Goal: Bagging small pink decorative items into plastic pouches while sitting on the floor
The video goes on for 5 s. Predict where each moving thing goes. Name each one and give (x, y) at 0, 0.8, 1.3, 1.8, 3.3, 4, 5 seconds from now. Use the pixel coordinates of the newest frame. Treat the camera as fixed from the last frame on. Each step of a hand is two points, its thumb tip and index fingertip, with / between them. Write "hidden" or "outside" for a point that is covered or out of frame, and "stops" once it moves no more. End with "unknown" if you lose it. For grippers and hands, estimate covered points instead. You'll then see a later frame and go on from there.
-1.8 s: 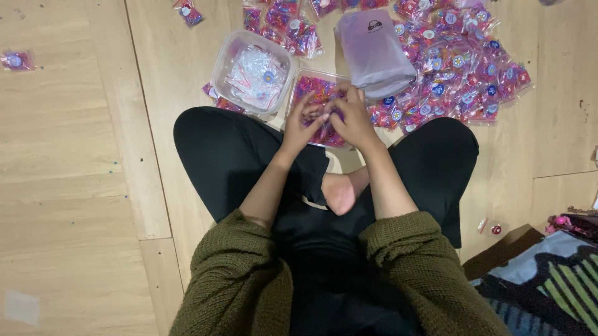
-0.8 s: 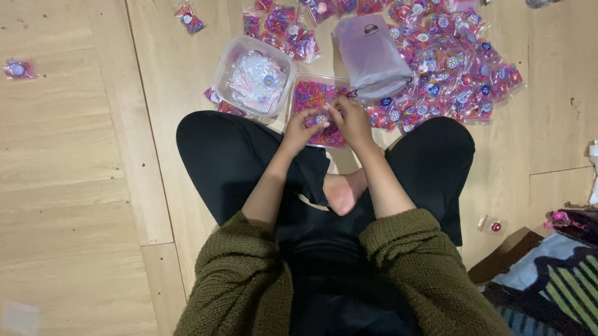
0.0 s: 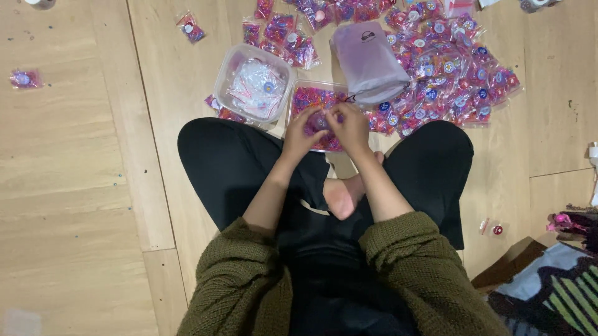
left hand: (328, 133)/(321, 107) (326, 129)/(319, 111) (322, 121)/(307, 99) (324, 124)/(313, 106) (328, 126)/(323, 110) (322, 123)/(320, 114) (325, 132)/(321, 109)
right hand: (327, 113)/(330, 115) (335, 110)/(330, 111) (325, 136)/(321, 128) (336, 118)/(333, 112) (327, 118)/(324, 115) (326, 116)/(326, 113) (322, 117)/(328, 112)

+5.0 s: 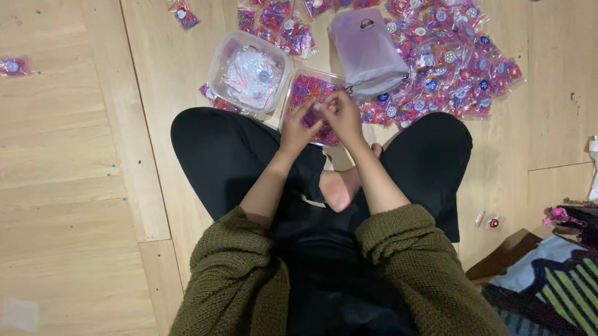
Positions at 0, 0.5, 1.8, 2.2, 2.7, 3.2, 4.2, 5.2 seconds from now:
small clear zip pouch with pink bands and a round charm: (313, 114) (306, 109) (313, 111) (313, 109) (317, 112) (318, 112) (404, 87) (406, 45)
left hand: (322, 122)/(318, 98) (319, 111)/(297, 87) (325, 117)/(309, 90) (322, 116)/(304, 85) (322, 118)/(321, 101) (322, 113)/(325, 111) (321, 105)/(327, 106) (298, 98)/(301, 89)
right hand: (319, 107)/(325, 101) (319, 119)/(317, 111) (325, 106)/(318, 98) (328, 112)/(321, 105) (325, 104)/(324, 100) (325, 105)/(324, 102) (419, 78)/(423, 84) (391, 36)/(396, 40)

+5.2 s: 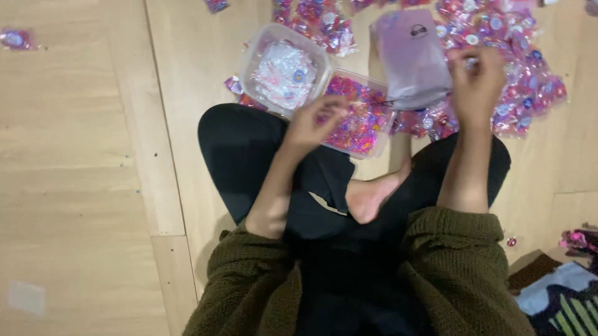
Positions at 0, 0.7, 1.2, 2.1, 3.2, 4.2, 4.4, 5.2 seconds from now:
small clear zip pouch with a round blue charm: (299, 77) hidden hidden (358, 116) (344, 137) (349, 129) (349, 127) (349, 117)
left hand: (343, 113)/(347, 103) (256, 59)/(258, 53) (250, 63)/(251, 56) (349, 114)/(350, 103) (349, 136)/(342, 103) (350, 139)/(360, 115) (345, 135)/(354, 112) (351, 122)/(347, 100)
right hand: (453, 53)/(458, 59) (286, 79)/(297, 74) (295, 75)/(299, 75) (371, 123)/(367, 113) (354, 134)/(356, 131) (361, 130)/(352, 118) (358, 131)/(349, 118) (368, 123)/(362, 115)

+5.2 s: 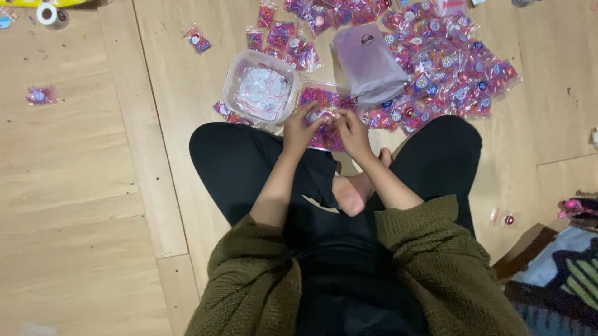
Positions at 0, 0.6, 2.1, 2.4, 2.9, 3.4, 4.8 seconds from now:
small clear zip pouch with a round blue charm: (323, 117) (314, 117) (263, 96) (258, 97) (285, 95) (327, 120) (324, 118)
left hand: (326, 120)/(318, 101) (319, 124)/(312, 105) (265, 98)/(257, 82) (265, 92)/(249, 81) (302, 99)/(278, 72) (338, 130)/(319, 99) (337, 128)/(321, 102)
right hand: (339, 116)/(333, 111) (323, 123)/(331, 120) (270, 101)/(264, 95) (268, 97)/(263, 87) (330, 97)/(329, 87) (348, 132)/(342, 122) (330, 113)/(327, 107)

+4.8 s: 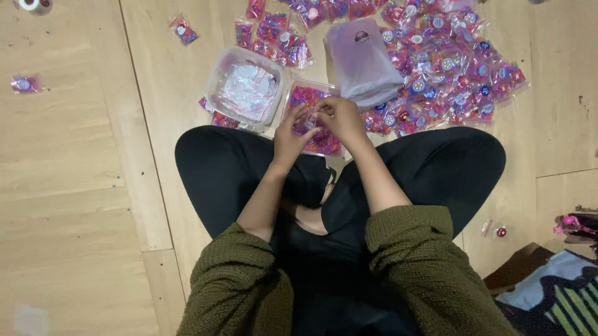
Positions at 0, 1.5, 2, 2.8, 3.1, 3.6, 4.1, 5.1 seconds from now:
small clear zip pouch with a round blue charm: (309, 120) (314, 123) (312, 125) (316, 136) stops
left hand: (323, 131)/(307, 104) (320, 133)/(307, 105) (320, 137)/(303, 110) (325, 146)/(308, 123) (328, 148)/(315, 129) (325, 147)/(313, 127) (325, 145)/(311, 128) (325, 153)/(317, 131)
right hand: (316, 115)/(313, 109) (324, 131)/(325, 126) (336, 137)/(332, 135) (337, 142)/(336, 139) (332, 146)/(329, 146) (337, 140)/(336, 143) (332, 149)/(328, 146) (322, 134)/(320, 129)

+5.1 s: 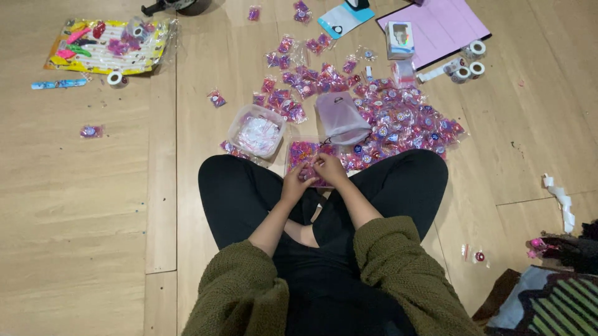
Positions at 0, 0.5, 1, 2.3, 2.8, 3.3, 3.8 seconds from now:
left hand: (317, 180)/(310, 162) (312, 178)/(307, 161) (313, 175)/(308, 158) (312, 167)/(305, 149) (315, 166)/(307, 144) (304, 152)/(308, 153) (309, 157)/(308, 152)
right hand: (314, 165)/(313, 162) (310, 168)/(309, 164) (311, 166)/(307, 164) (312, 160)/(311, 162) (317, 159)/(306, 156) (312, 155)/(313, 153) (313, 153)/(316, 146)

